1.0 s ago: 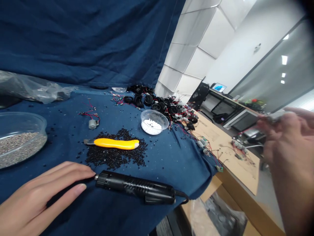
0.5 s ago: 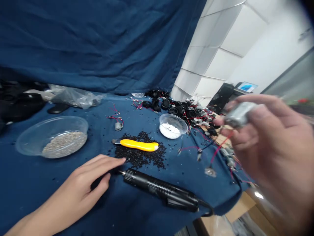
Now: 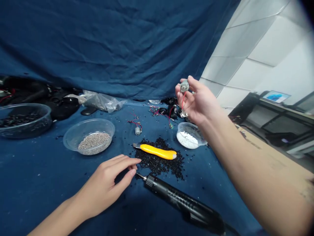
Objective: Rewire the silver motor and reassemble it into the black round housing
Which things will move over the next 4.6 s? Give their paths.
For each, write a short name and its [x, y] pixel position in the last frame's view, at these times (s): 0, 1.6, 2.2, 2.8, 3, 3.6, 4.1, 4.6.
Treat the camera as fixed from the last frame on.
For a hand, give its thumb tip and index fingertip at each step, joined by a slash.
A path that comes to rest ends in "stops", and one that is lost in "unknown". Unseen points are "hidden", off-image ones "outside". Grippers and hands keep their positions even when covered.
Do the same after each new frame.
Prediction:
silver motor with red and black wires: [184, 87] hidden [200, 110] [185, 133] [186, 133] [183, 133] [185, 136] [189, 145]
yellow utility knife: [157, 152] [157, 152] [157, 152] [157, 152] [157, 152] [162, 153] [198, 164] [200, 167]
black electric screwdriver: [182, 203] [182, 203] [182, 203] [207, 207] [208, 200] [203, 196] [203, 196] [214, 200]
left hand: [134, 169]/[143, 163] [134, 173]/[142, 172] [153, 198]/[163, 182] [178, 193]/[185, 181] [187, 191]/[187, 179] [167, 160]/[169, 154] [201, 172]/[202, 168] [189, 178]/[188, 181]

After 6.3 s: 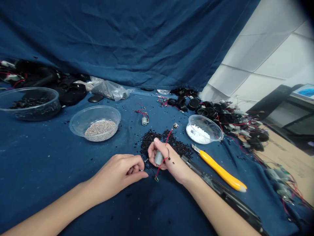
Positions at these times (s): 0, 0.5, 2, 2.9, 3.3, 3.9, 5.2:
silver motor with red and black wires: [159, 157] [153, 150] [157, 156] [146, 161] [143, 163] [145, 166] [157, 167]
left hand: [146, 174]/[138, 177] [144, 159]/[138, 164] [147, 164]/[142, 170] [135, 170]/[134, 174] [133, 171]/[137, 171] [135, 172]/[140, 173] [140, 164]/[148, 160]
right hand: [153, 138]/[151, 158] [144, 160]/[143, 150] [153, 157]/[151, 157] [135, 166]/[144, 162] [132, 172]/[145, 166] [141, 171]/[149, 168] [147, 169]/[148, 163]

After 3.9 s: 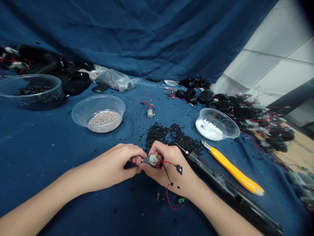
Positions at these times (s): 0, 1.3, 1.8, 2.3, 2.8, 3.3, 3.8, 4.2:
silver motor with red and black wires: [150, 161] [165, 164] [161, 147] [165, 143] [164, 145] [167, 167] [168, 167] [167, 163]
left hand: [139, 166]/[144, 168] [145, 159]/[153, 155] [142, 159]/[141, 162] [146, 162]/[148, 167] [147, 173]/[138, 174] [149, 176]/[140, 176] stops
right hand: [145, 165]/[154, 164] [153, 165]/[155, 159] [146, 152]/[156, 149] [162, 135]/[164, 140] [162, 137]/[163, 140] [164, 162]/[152, 156] [163, 163]/[149, 153] [163, 156]/[151, 147]

